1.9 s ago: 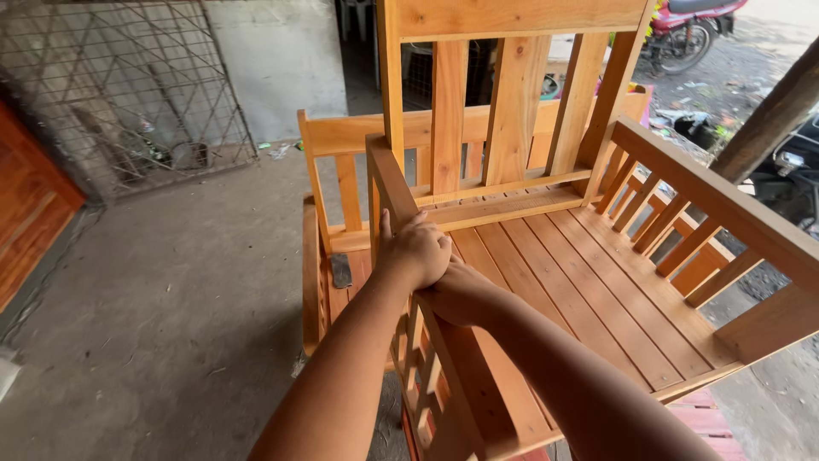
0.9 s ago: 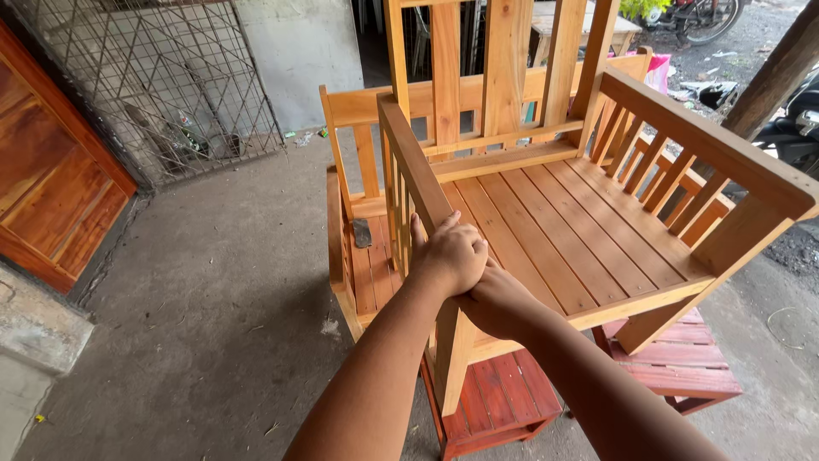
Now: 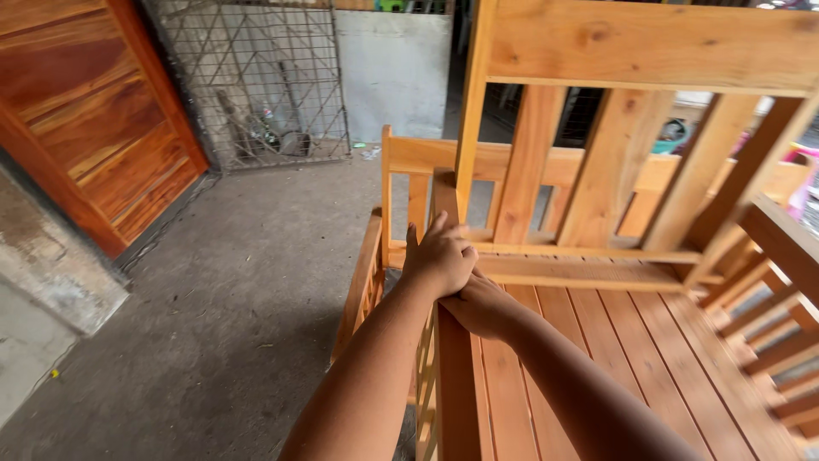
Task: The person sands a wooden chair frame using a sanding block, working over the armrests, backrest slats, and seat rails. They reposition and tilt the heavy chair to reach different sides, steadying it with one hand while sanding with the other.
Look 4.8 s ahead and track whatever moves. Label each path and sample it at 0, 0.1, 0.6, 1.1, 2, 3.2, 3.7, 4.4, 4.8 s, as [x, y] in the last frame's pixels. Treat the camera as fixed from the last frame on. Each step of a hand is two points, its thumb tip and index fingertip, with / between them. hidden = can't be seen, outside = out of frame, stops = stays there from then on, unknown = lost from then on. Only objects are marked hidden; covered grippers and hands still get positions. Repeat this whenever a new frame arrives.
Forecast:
dark folded sandpaper: hidden hidden hidden [456, 372] [440, 397] [457, 401] outside outside outside
left hand: [474, 243]/[475, 247] [469, 229]/[470, 236] [467, 239]/[468, 244] [478, 346]/[481, 343] [419, 347]/[407, 316] [410, 349]/[361, 322] outside outside outside
right hand: [438, 296]/[430, 280] [434, 281]/[424, 260] [425, 284]/[411, 263] [424, 405]/[407, 378] [404, 390]/[385, 360] [380, 363]/[350, 330] outside outside outside/[759, 460]

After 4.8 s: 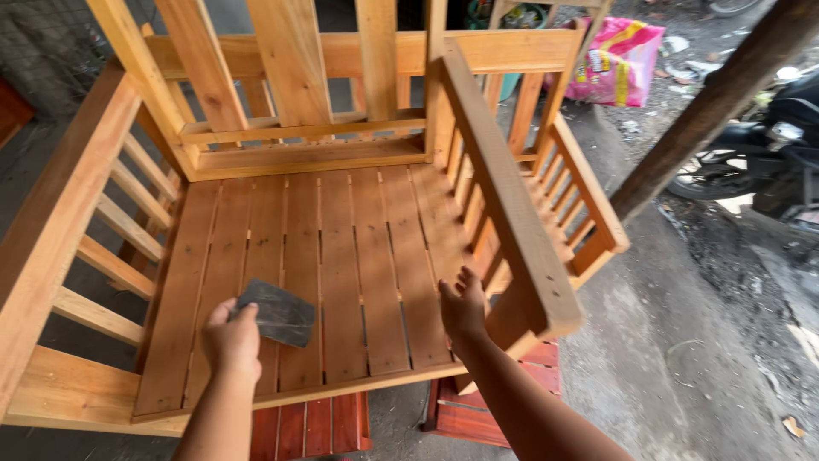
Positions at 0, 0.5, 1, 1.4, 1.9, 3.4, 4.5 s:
wooden slatted armchair: [314, 211] [314, 211] [314, 211] [316, 181] [313, 187] [322, 178] [308, 217]
dark folded sandpaper: [276, 312] [270, 263] [295, 270] stops
left hand: [256, 287]/[244, 280] [269, 231]/[270, 222] [251, 241]/[202, 233] [231, 245]/[197, 224] [183, 274]/[176, 273] [179, 243]/[172, 242] [212, 272]/[188, 245]
right hand: [437, 269]/[463, 252] [412, 241]/[440, 213] [432, 227]/[472, 206] [442, 225]/[470, 214] [470, 220]/[474, 201] [520, 244]/[514, 220] [467, 285]/[487, 257]

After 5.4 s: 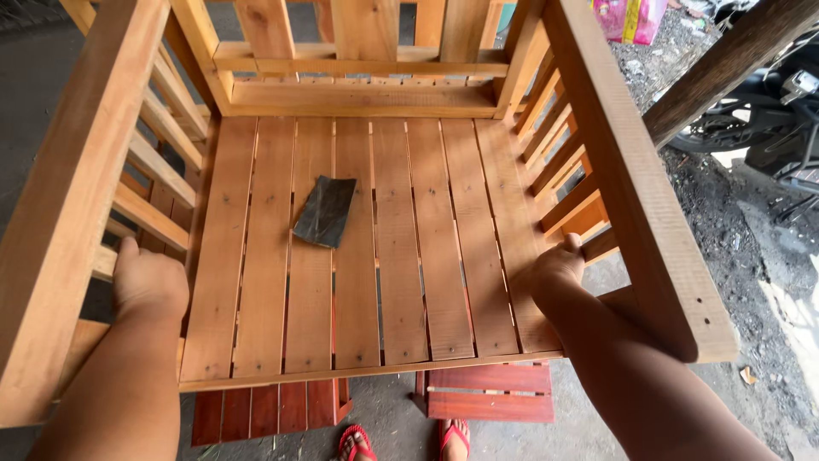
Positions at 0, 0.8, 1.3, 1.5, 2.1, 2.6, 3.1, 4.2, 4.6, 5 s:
wooden slatted armchair: [371, 173] [373, 156] [378, 166] [378, 166] [379, 173] [401, 160] [395, 154] [396, 147] [390, 156] [390, 182]
dark folded sandpaper: [325, 213] [325, 213] [325, 213] [325, 213] [325, 213] [341, 209] [541, 226] [635, 202] [592, 163] [423, 91]
left hand: [173, 264]/[166, 280] [239, 274]/[227, 231] [399, 290]/[362, 239] [404, 285]/[366, 236] [437, 275]/[385, 226] [380, 215]/[355, 202] [564, 181]/[561, 219] [698, 216]/[673, 209] [653, 163]/[653, 162] [515, 62]/[563, 45]
right hand: [544, 272]/[554, 266] [528, 247]/[540, 213] [509, 262]/[528, 225] [523, 277]/[522, 259] [631, 267]/[612, 262] [605, 236]/[577, 232] [622, 154]/[552, 167] [624, 89]/[565, 120] [597, 20]/[538, 48] [536, 28]/[466, 57]

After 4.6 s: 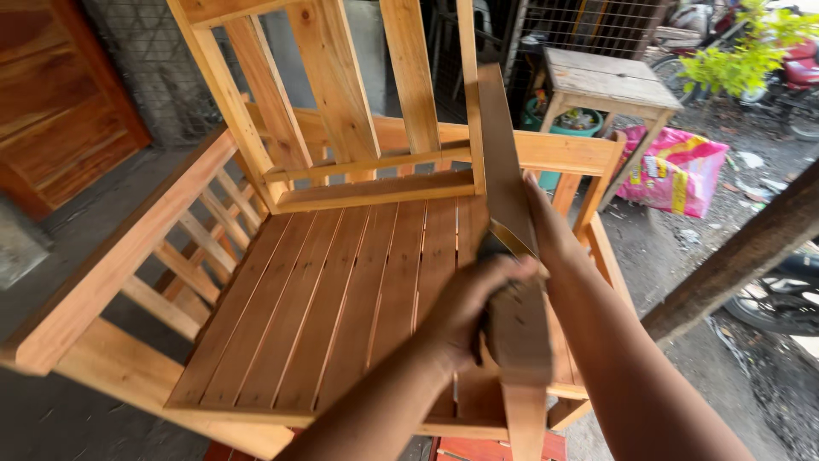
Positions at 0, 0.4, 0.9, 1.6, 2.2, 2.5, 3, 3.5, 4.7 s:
wooden slatted armchair: [358, 237] [360, 259] [382, 230] [418, 272] [413, 273] [432, 283] [467, 305] [507, 299] [517, 359]
dark folded sandpaper: [502, 262] [364, 186] [355, 310] [381, 366] [366, 368] [395, 383] [433, 446] [593, 397] [639, 396]
left hand: [522, 259]/[539, 265] [378, 165]/[422, 163] [316, 246]/[348, 227] [340, 311]/[365, 272] [327, 326]/[355, 284] [357, 351]/[376, 306] [456, 417]/[436, 407] [608, 408]/[612, 363] [669, 407]/[654, 366]
right hand: [528, 167]/[491, 182] [443, 159]/[417, 177] [421, 186]/[442, 212] [407, 229]/[423, 242] [377, 253]/[399, 253] [405, 270]/[425, 265] [501, 308]/[490, 270] [622, 357]/[604, 316] [670, 396]/[646, 357]

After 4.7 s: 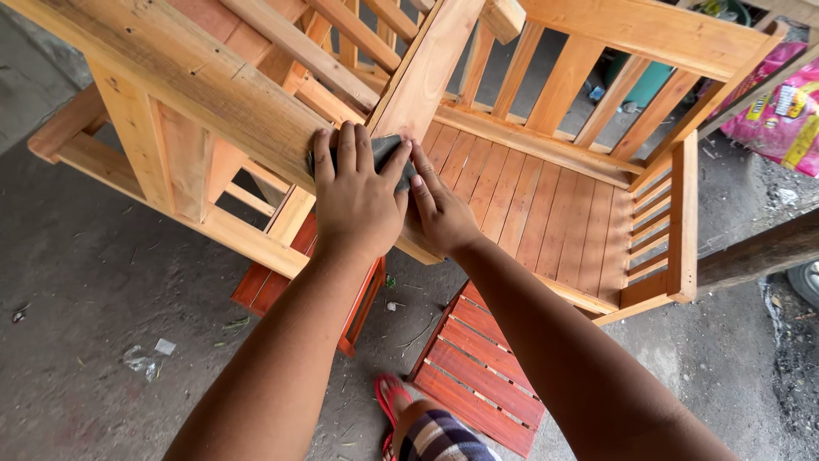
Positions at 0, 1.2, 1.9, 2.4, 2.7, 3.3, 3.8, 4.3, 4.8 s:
wooden slatted armchair: [262, 102] [238, 61] outside outside outside outside outside outside outside
dark folded sandpaper: [369, 161] [370, 158] [400, 97] [399, 71] [398, 74] [396, 73] outside outside outside
left hand: [407, 187]/[404, 135] [405, 186]/[402, 136] [430, 117]/[431, 73] [430, 98]/[422, 51] [426, 96]/[423, 55] [425, 97]/[421, 52] outside outside outside
right hand: [410, 173]/[409, 131] [411, 169]/[410, 129] [438, 53]/[422, 31] [423, 15]/[393, 3] [423, 18]/[392, 6] [426, 24]/[394, 14] outside outside outside

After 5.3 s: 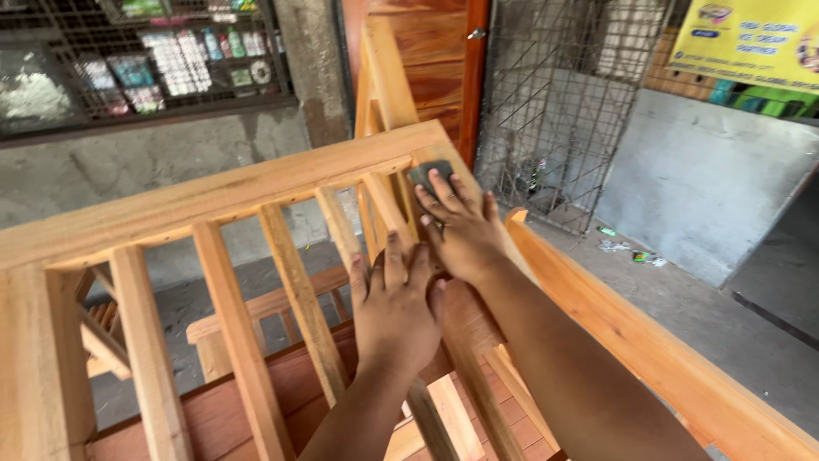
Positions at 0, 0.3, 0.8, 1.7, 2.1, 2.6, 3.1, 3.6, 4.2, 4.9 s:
wooden slatted armchair: [262, 320] [265, 343] [300, 400] [284, 366] [279, 342] [301, 347] [298, 336] [294, 298] stops
dark folded sandpaper: [433, 183] [436, 194] [471, 264] [494, 302] [443, 214] [493, 316] [480, 296] [461, 197] [479, 283] [453, 236]
left hand: [439, 280]/[418, 244] [438, 283]/[420, 246] [470, 337]/[448, 299] [460, 307]/[443, 271] [454, 307]/[435, 259] [443, 304]/[427, 276] [447, 309]/[427, 277] [461, 306]/[446, 283] [416, 262]/[362, 214] [417, 266]/[363, 218]
right hand: [420, 218]/[415, 184] [428, 227]/[421, 194] [463, 298]/[449, 261] [489, 348]/[480, 305] [429, 247]/[424, 211] [494, 363]/[482, 322] [478, 339]/[470, 300] [459, 229]/[453, 193] [476, 329]/[467, 287] [452, 274]/[442, 237]

